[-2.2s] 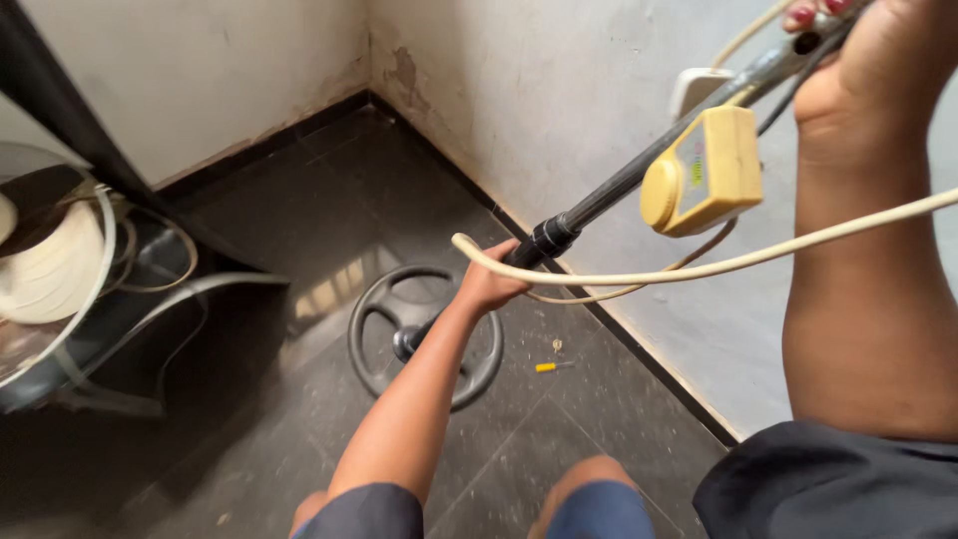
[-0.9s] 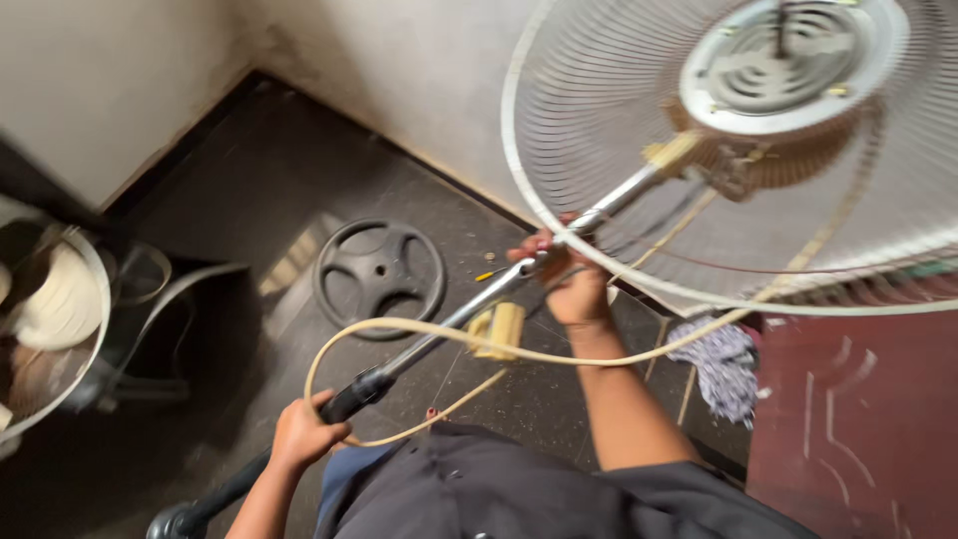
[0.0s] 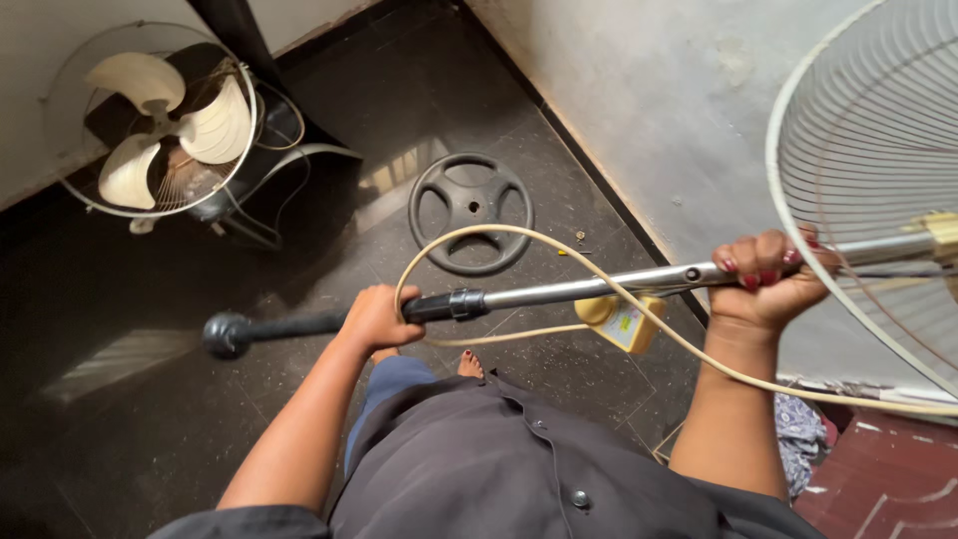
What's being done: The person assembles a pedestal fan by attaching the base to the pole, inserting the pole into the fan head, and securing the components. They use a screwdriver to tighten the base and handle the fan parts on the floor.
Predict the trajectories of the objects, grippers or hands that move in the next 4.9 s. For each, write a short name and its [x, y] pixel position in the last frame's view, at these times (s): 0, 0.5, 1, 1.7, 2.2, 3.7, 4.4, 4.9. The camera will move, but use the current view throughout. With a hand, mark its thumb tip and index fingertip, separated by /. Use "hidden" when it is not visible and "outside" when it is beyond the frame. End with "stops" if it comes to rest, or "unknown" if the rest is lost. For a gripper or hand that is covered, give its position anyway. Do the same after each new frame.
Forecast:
fan head with chrome pole and cord: [883, 247] [870, 247] [870, 242] [916, 217] [915, 232] [884, 286] [719, 298] [719, 304]
black pole tube with round collar: [322, 322] [314, 316] [332, 296] [348, 295] [365, 272] [390, 242] [383, 263] [415, 298]
left hand: [416, 326]/[411, 309] [438, 324]/[418, 272] [481, 306]/[467, 244] [485, 287]/[476, 276] [483, 255]/[480, 255] [502, 276]/[498, 242] [278, 242]/[255, 253] [241, 265]/[233, 281]
right hand: [819, 240]/[786, 272] [799, 230]/[786, 271] [791, 224]/[777, 256] [748, 216]/[738, 233] [747, 211]/[726, 242] [825, 257]/[790, 280] [860, 289]/[837, 315] unknown

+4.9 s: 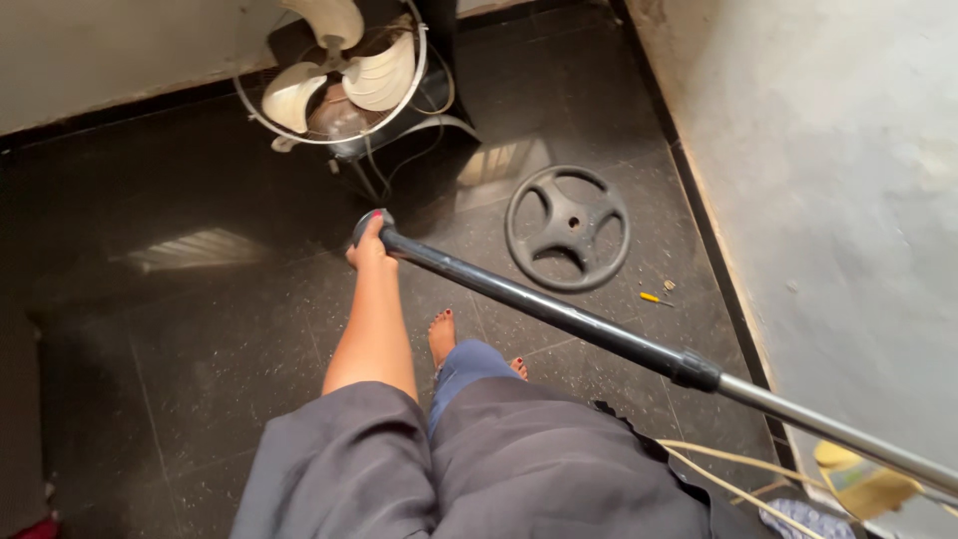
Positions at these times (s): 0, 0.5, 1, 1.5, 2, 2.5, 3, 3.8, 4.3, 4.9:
fan head with chrome pole and cord: [866, 426] [859, 430] outside outside outside outside outside outside outside outside
black pole tube with round collar: [516, 296] [507, 284] [496, 252] [533, 242] [538, 243] [533, 242] [518, 240] [535, 232] [541, 219] [546, 232]
left hand: [375, 211]/[359, 223] [354, 205]/[351, 217] [625, 334]/[653, 283] [664, 329]/[680, 300] [644, 319]/[669, 285] [648, 346]/[684, 288] [642, 346]/[673, 269] [652, 339]/[669, 287] [679, 342]/[668, 311] [678, 346]/[698, 285]

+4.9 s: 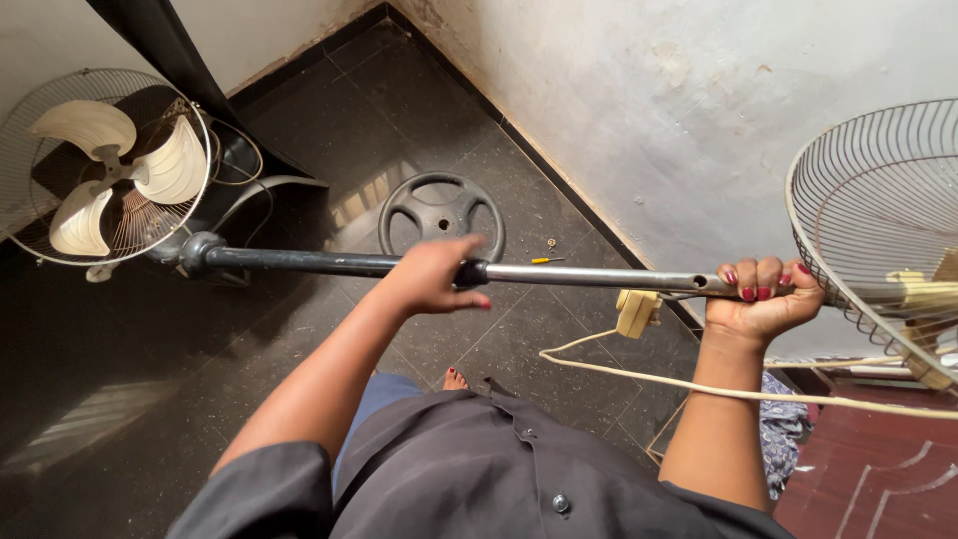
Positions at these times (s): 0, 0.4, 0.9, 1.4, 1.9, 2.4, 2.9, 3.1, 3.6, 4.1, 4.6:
fan head with chrome pole and cord: [861, 292] [900, 288] [952, 259] outside outside outside [887, 279] [883, 278] [862, 274] [862, 268] [853, 269]
black pole tube with round collar: [322, 262] [322, 283] [347, 301] [358, 308] [378, 317] [370, 328] [345, 324] [346, 307] [370, 268] [354, 259] [322, 270]
left hand: [487, 307]/[481, 248] [488, 299]/[482, 277] [503, 303]/[492, 289] [513, 320]/[497, 307] [518, 329]/[505, 311] [520, 333]/[508, 316] [516, 330]/[524, 297] [513, 322]/[528, 283] [509, 302]/[501, 257] stops
right hand: [800, 266]/[786, 288] [808, 272]/[791, 280] [704, 258]/[701, 272] [724, 284]/[723, 299] [851, 298]/[787, 287] [832, 285]/[754, 304] [783, 265]/[768, 302] [783, 261]/[768, 297] [784, 247]/[767, 283] [789, 242]/[769, 281] [777, 244]/[759, 282]

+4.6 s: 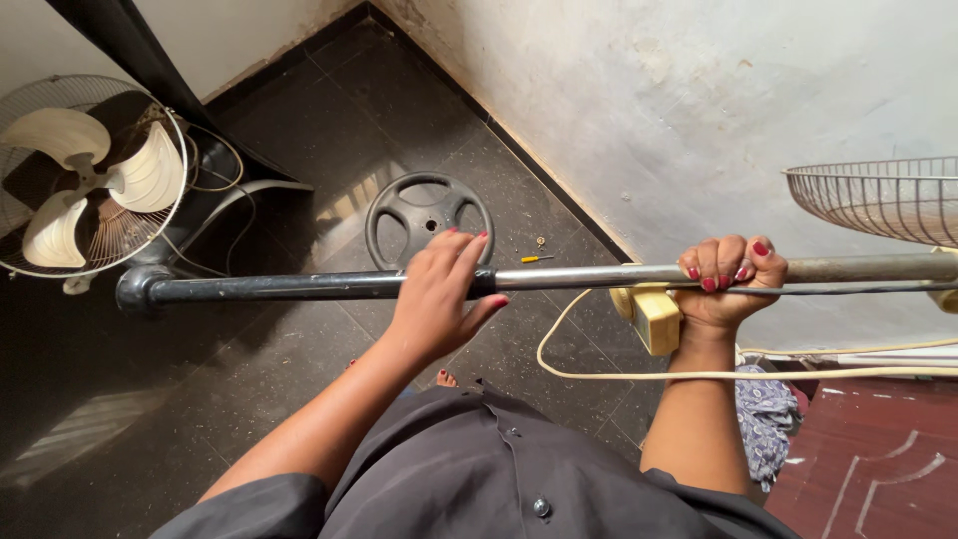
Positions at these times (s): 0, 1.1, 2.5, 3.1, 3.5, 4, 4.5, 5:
fan head with chrome pole and cord: [838, 269] [797, 296] [768, 323] [695, 299] [697, 316] [700, 318] [704, 317] [697, 313]
black pole tube with round collar: [299, 286] [276, 326] [213, 296] [199, 285] [140, 296] [119, 400] [135, 356] [126, 333]
left hand: [494, 311]/[481, 266] [417, 332]/[418, 313] [361, 314]/[355, 302] [333, 298]/[320, 284] [323, 313]/[319, 298] [316, 387]/[333, 374] [337, 340]/[333, 325] [328, 328]/[325, 316]
right hand: [762, 244]/[745, 283] [764, 275]/[743, 311] [727, 299]/[711, 333] [783, 291]/[761, 327] [779, 302]/[767, 334] [819, 302]/[809, 340] [818, 307]/[810, 339] [779, 295]/[768, 327]

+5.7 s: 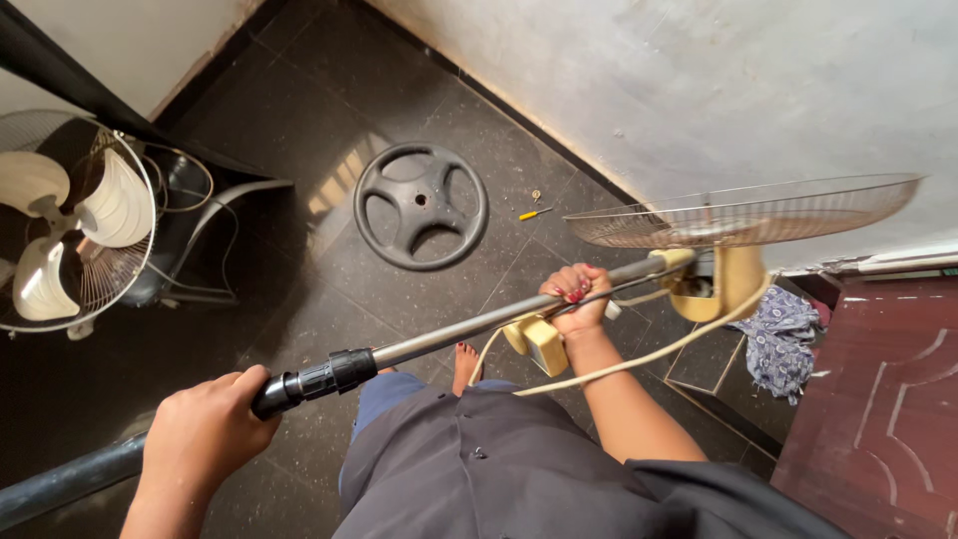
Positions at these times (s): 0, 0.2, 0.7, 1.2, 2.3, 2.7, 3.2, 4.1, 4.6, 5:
fan head with chrome pole and cord: [674, 262] [635, 261] [583, 265] [580, 252] [555, 267] [553, 268] [524, 239] [533, 251] stops
black pole tube with round collar: [120, 461] [142, 436] [257, 349] [265, 298] [306, 273] [313, 269] [289, 280] [287, 337] [290, 341] [297, 349]
left hand: [274, 402]/[254, 397] [286, 383]/[266, 380] [334, 324]/[327, 321] [366, 277]/[363, 275] [381, 263]/[380, 262] [381, 263]/[380, 260] [382, 268]/[381, 266] [389, 300]/[390, 297] [383, 308]/[381, 305] [369, 315]/[366, 314]
right hand: [587, 269]/[589, 289] [556, 266]/[558, 283] [517, 258]/[518, 269] [520, 237]/[520, 246] [512, 250]/[507, 256] [514, 253]/[504, 258] [471, 313]/[469, 317] [430, 267]/[427, 280] [424, 275]/[430, 285] [428, 273]/[435, 281]

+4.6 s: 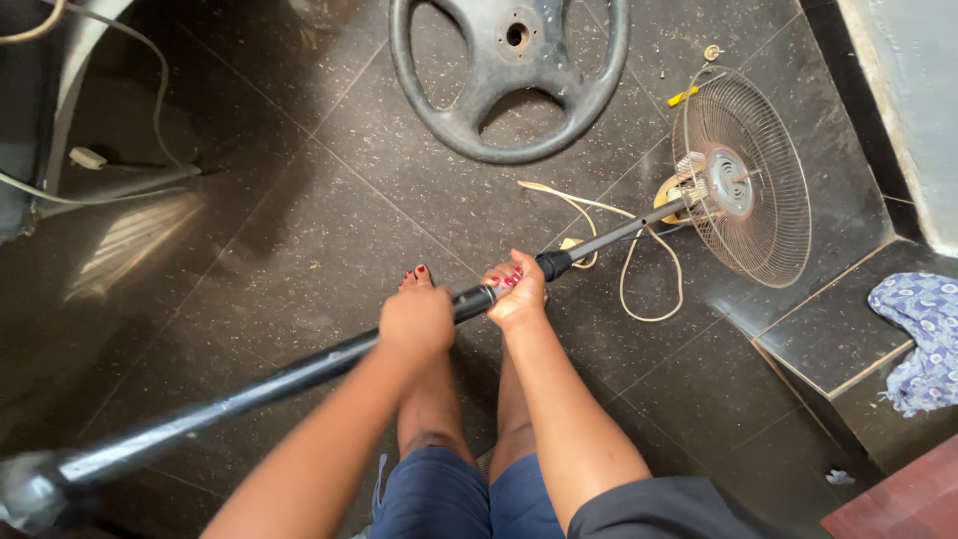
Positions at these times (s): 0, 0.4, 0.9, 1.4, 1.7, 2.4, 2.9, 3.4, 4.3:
fan head with chrome pole and cord: [692, 199] [678, 203] [712, 193] [705, 199] [695, 199] stops
black pole tube with round collar: [269, 389] [281, 426] [332, 401] [416, 308] [421, 308] [432, 330] [473, 513] outside outside
left hand: [440, 321]/[436, 312] [415, 350]/[411, 341] [427, 358]/[419, 347] [487, 307]/[483, 292] [485, 312]/[484, 297] [512, 335]/[515, 313] [627, 495]/[628, 464] outside outside
right hand: [514, 250]/[523, 274] [518, 237]/[528, 259] [562, 212]/[567, 230] [518, 226]/[513, 231] [493, 222]/[488, 226] [536, 286]/[522, 276] [663, 524]/[673, 478] outside outside

